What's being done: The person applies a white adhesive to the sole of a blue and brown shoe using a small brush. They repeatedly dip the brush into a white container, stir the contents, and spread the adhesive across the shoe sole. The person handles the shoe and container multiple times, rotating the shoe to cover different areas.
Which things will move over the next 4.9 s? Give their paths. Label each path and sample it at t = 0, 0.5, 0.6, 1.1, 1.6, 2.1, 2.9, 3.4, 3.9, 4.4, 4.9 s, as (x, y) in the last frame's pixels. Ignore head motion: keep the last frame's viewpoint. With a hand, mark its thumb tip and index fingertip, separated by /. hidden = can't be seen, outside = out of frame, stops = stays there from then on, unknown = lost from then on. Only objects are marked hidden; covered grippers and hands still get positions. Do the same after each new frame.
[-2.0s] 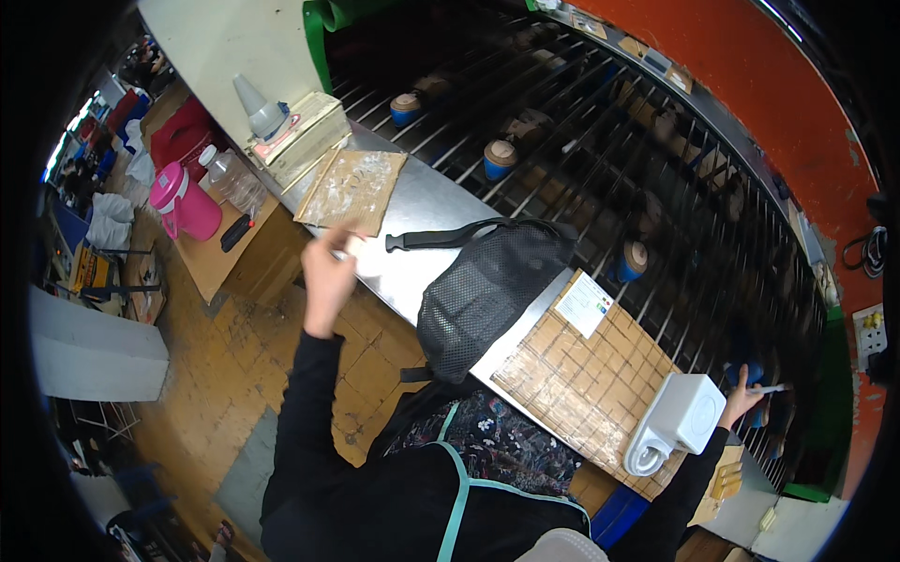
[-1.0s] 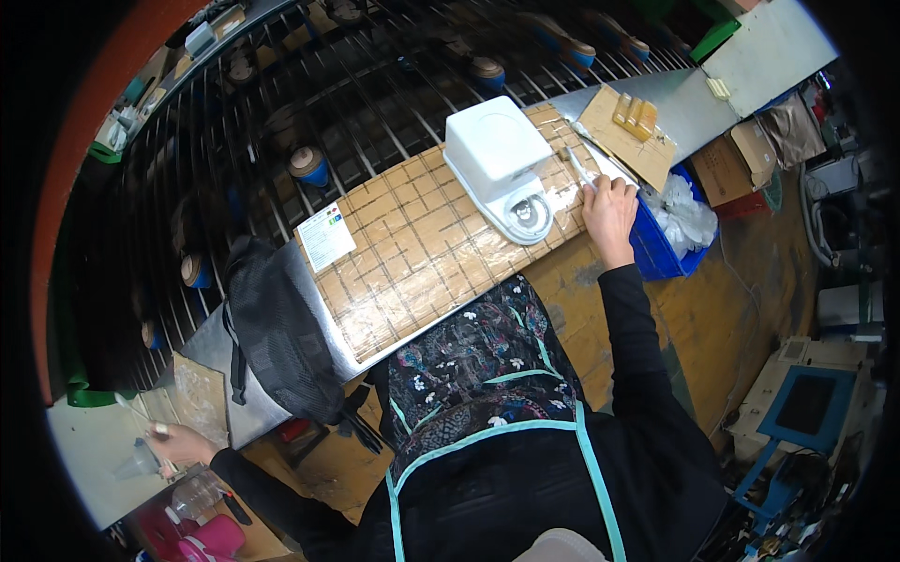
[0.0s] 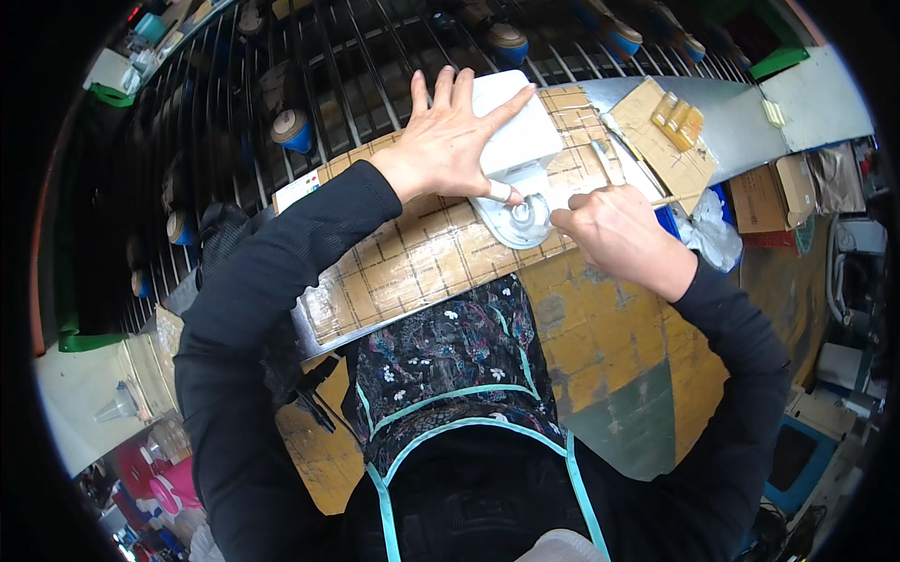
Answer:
white plastic glue dispenser: (512, 152) (517, 152) (517, 152) (516, 156) (516, 157) (517, 155) (521, 158) (518, 152) (506, 147) (532, 167) (527, 168)
wooden swab stick with white tip: (591, 209) (602, 236) (578, 245) (554, 266) (531, 310) (587, 268) (547, 269) (508, 295) (499, 275) (612, 254) (581, 269)
left hand: (509, 191)/(530, 90) (511, 183)/(547, 90) (513, 184)/(551, 91) (510, 178)/(555, 94) (509, 174)/(548, 91) (523, 179)/(542, 81) (532, 148)/(542, 77) (511, 164)/(545, 75) (503, 166)/(524, 70) (541, 190)/(547, 102) (533, 189)/(552, 106)
right hand: (578, 228)/(576, 226) (565, 243)/(563, 245) (558, 247)/(557, 252) (533, 255)/(534, 267) (517, 252)/(508, 258) (554, 252)/(557, 247) (528, 248)/(522, 262) (507, 234)/(499, 242) (505, 225)/(488, 229) (590, 265)/(586, 254) (574, 267)/(574, 276)

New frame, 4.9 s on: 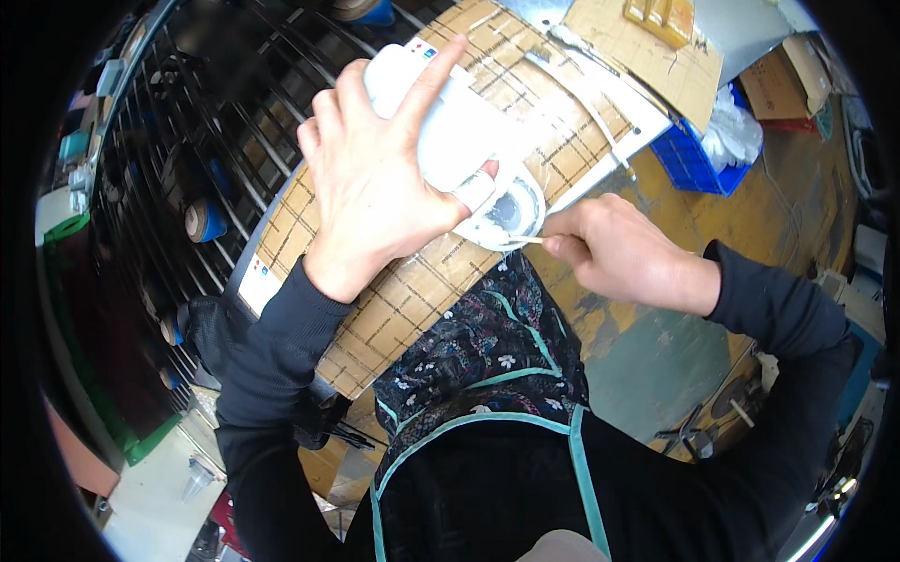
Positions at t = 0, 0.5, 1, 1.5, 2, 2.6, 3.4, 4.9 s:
white plastic glue dispenser: (457, 145) (443, 143) (435, 140) (441, 137) (384, 158) (428, 168) (422, 145) (444, 212)
wooden swab stick with white tip: (570, 243) (535, 275) (471, 273) (482, 268) (568, 197) (547, 149) (543, 38) (610, 116)
left hand: (476, 168)/(457, 52) (454, 153)/(438, 36) (443, 143)/(419, 35) (449, 140)/(411, 32) (350, 232)/(305, 190) (385, 175)/(356, 132) (395, 138)/(384, 67) (441, 181)/(494, 100)
right hand: (560, 244)/(563, 252) (506, 242)/(499, 264) (468, 239)/(455, 252) (481, 235)/(459, 247) (523, 199)/(529, 181) (505, 140)/(508, 153) (498, 66)/(495, 66) (548, 127)/(590, 129)

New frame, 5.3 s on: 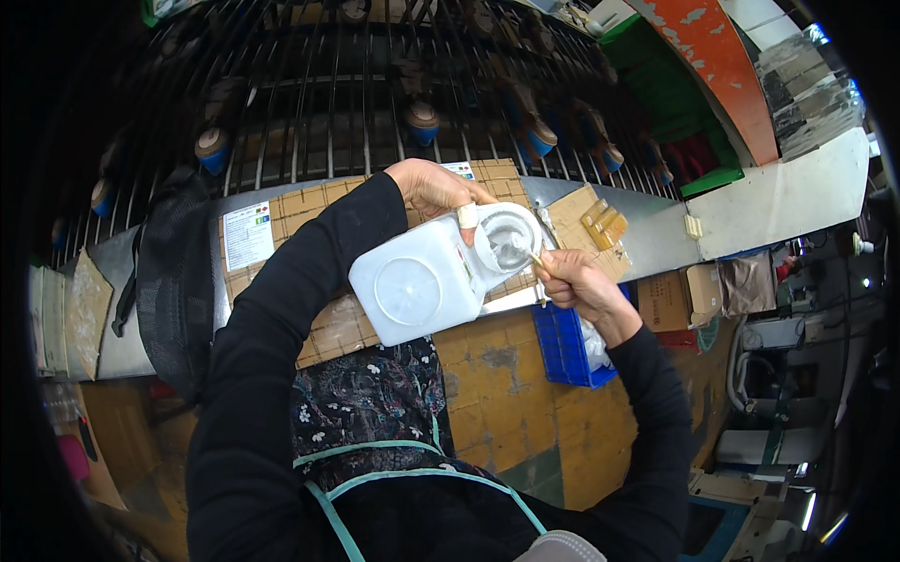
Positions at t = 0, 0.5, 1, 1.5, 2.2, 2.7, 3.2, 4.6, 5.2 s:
white plastic glue dispenser: (442, 274) (442, 271) (445, 285) (448, 283) (445, 283) (448, 291) (452, 293) (455, 312) (488, 266)
wooden swab stick with white tip: (555, 277) (597, 246) (591, 265) (567, 286) (607, 269) (575, 291) (608, 268) (601, 284) (606, 310)
left hand: (464, 246)/(500, 231) (466, 245)/(508, 230) (478, 264)/(522, 246) (477, 262)/(515, 245) (471, 264)/(518, 249) (480, 272)/(528, 258) (484, 280)/(534, 268) (488, 308)/(533, 313) (495, 251)/(533, 218)
right hand: (540, 252)/(548, 278) (561, 254)/(563, 246) (551, 271)/(565, 271) (548, 269)/(557, 295) (553, 280)/(573, 275) (551, 277)/(569, 305) (580, 287)/(582, 279) (582, 311)/(585, 297) (581, 285)/(589, 291)

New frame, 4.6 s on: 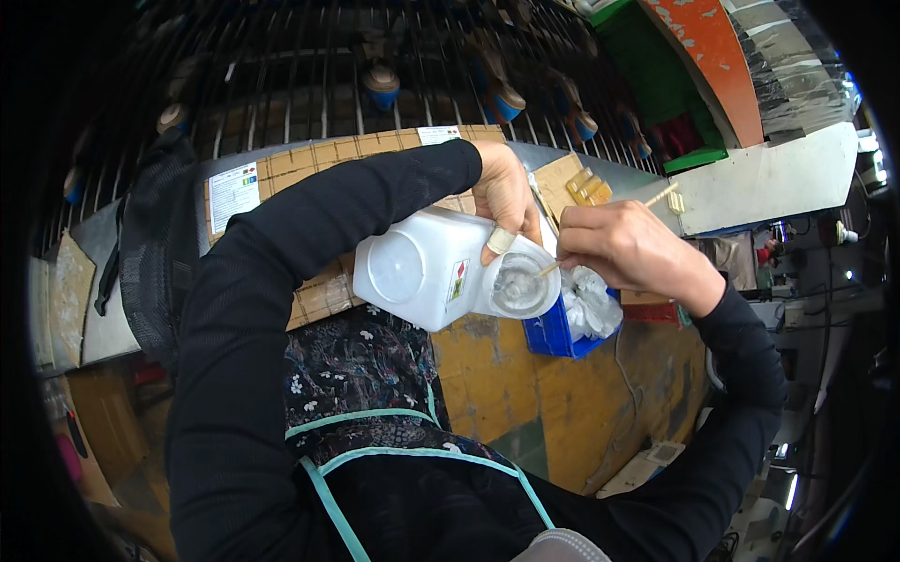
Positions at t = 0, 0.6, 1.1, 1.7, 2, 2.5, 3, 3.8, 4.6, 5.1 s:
white plastic glue dispenser: (447, 270) (481, 223) (477, 216) (477, 207) (491, 216) (466, 226) (448, 257) (396, 261) (455, 248) (468, 217)
wooden swab stick with white tip: (593, 239) (597, 266) (515, 248) (513, 243) (530, 267) (477, 304) (477, 352) (445, 363) (471, 343) (471, 303)
left hand: (481, 264)/(523, 272) (488, 208)/(524, 179) (471, 203)/(496, 165) (469, 204)/(460, 168) (482, 245)/(477, 117) (459, 272)/(417, 180) (446, 312)/(398, 281) (399, 333)/(349, 259) (447, 313)/(440, 249) (456, 272)/(467, 171)
right hand: (575, 265)/(578, 251) (573, 241)/(580, 247) (521, 239)/(506, 242) (521, 238)/(511, 244) (523, 241)/(523, 245) (464, 287)/(470, 296) (460, 342)/(474, 338) (437, 358)/(441, 365) (464, 336)/(467, 339) (481, 282)/(469, 308)

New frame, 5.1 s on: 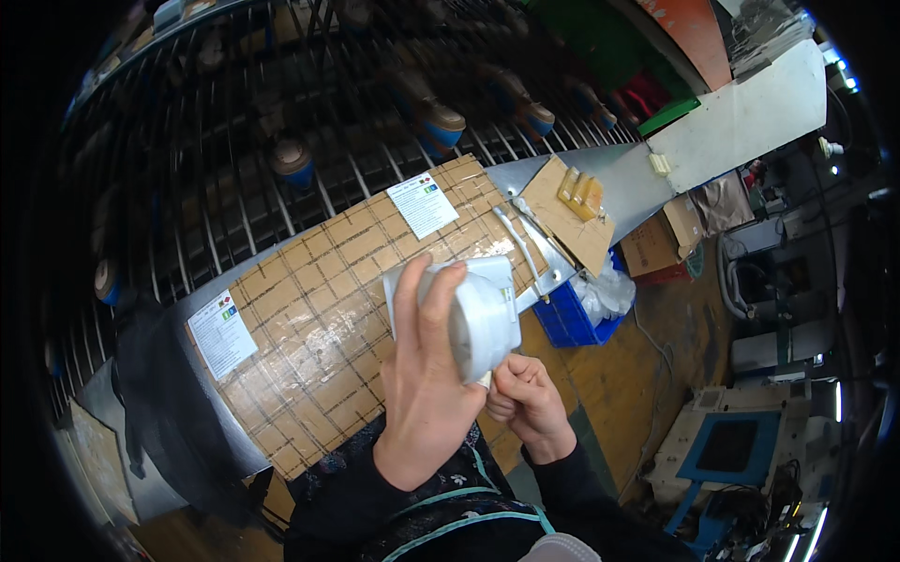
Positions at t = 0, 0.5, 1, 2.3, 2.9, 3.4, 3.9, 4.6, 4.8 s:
white plastic glue dispenser: (471, 309) (475, 306) (420, 361) (379, 375) (373, 362) (413, 398) (393, 403) (391, 414) (395, 421)
wooden swab stick with white tip: (498, 385) (539, 338) (447, 420) (439, 460) (446, 442) (447, 482) (484, 430) (438, 461) (481, 433)
left hand: (473, 362)/(456, 266) (474, 351)/(462, 245) (441, 387)/(342, 367) (406, 432)/(295, 398) (407, 447)/(341, 424) (440, 431)/(303, 415) (424, 423)/(331, 446) (420, 435)/(300, 408) (396, 441)/(344, 383)
right hand: (502, 363)/(497, 389) (531, 335)/(538, 335) (454, 414)/(451, 437) (436, 454)/(453, 482) (443, 434)/(453, 460) (444, 458)/(459, 490) (459, 430)/(468, 428) (444, 455)/(439, 475) (469, 437)/(475, 429)

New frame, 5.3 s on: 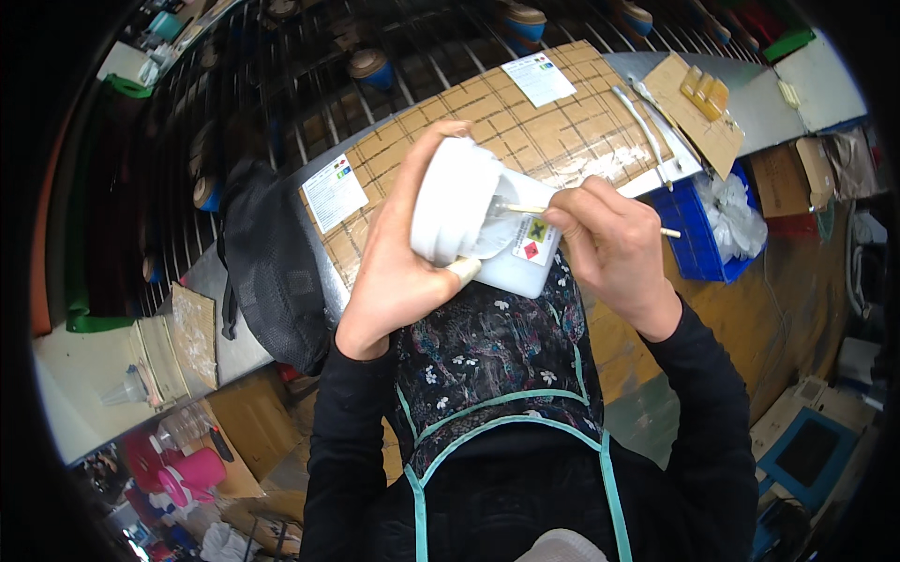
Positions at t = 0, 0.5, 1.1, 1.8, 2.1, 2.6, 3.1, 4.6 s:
white plastic glue dispenser: (485, 221) (478, 222) (487, 222) (513, 228) (521, 240) (500, 244) (524, 194) (525, 183)
wooden swab stick with white tip: (579, 218) (531, 207) (588, 216) (585, 245) (606, 225) (544, 225) (587, 173) (560, 301)
left hand: (467, 254)/(457, 124) (470, 262)/(450, 122) (475, 258)/(456, 128) (491, 253)/(500, 138) (499, 268)/(526, 147) (485, 277)/(505, 160) (508, 219)/(507, 104) (498, 212)/(494, 92)
right hand: (551, 209)/(557, 209) (526, 205)/(532, 222) (558, 219)/(564, 212) (571, 242)/(582, 236) (572, 224)/(580, 223) (542, 227)/(555, 235) (573, 174)/(592, 173) (553, 263)/(551, 298)

